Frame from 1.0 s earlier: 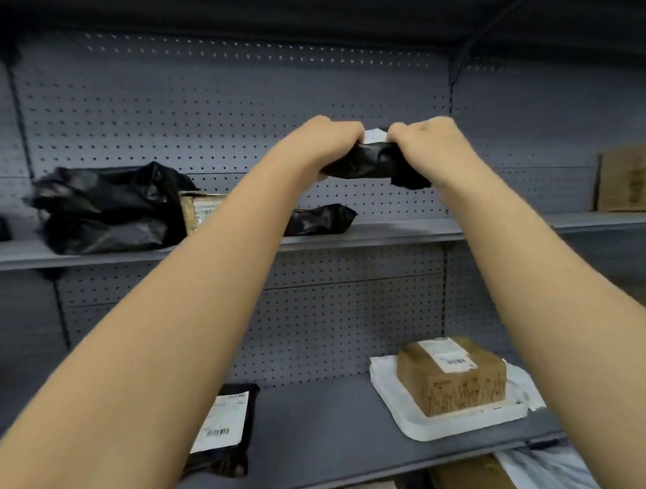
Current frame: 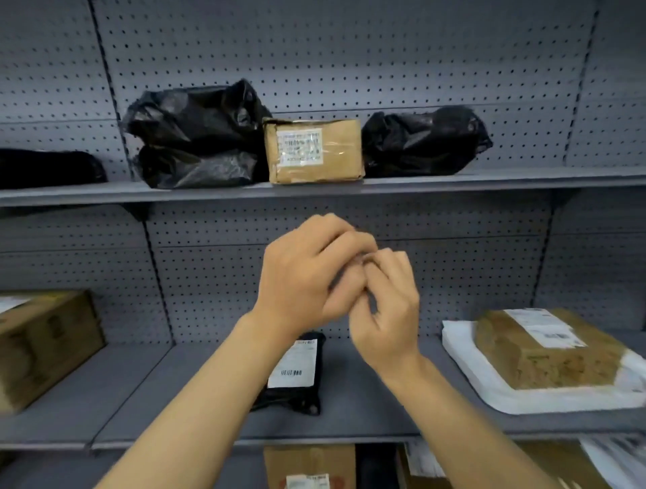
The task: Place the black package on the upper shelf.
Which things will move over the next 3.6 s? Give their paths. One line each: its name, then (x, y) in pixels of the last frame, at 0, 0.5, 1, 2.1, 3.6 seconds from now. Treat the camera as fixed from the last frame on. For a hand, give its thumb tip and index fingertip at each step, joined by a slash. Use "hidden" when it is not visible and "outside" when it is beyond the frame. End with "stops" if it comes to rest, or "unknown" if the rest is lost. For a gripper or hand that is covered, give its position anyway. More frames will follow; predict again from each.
flat black package with white label: (294, 371) (294, 371) (287, 369) (643, 358) (326, 94)
left hand: (346, 241)/(362, 240) (267, 338)/(261, 318) (264, 373)/(270, 377) (612, 342)/(588, 314) (313, 71)/(306, 82)
right hand: (364, 273)/(350, 289) (321, 354)/(325, 333) (301, 373)/(311, 357) outside (372, 77)/(392, 67)

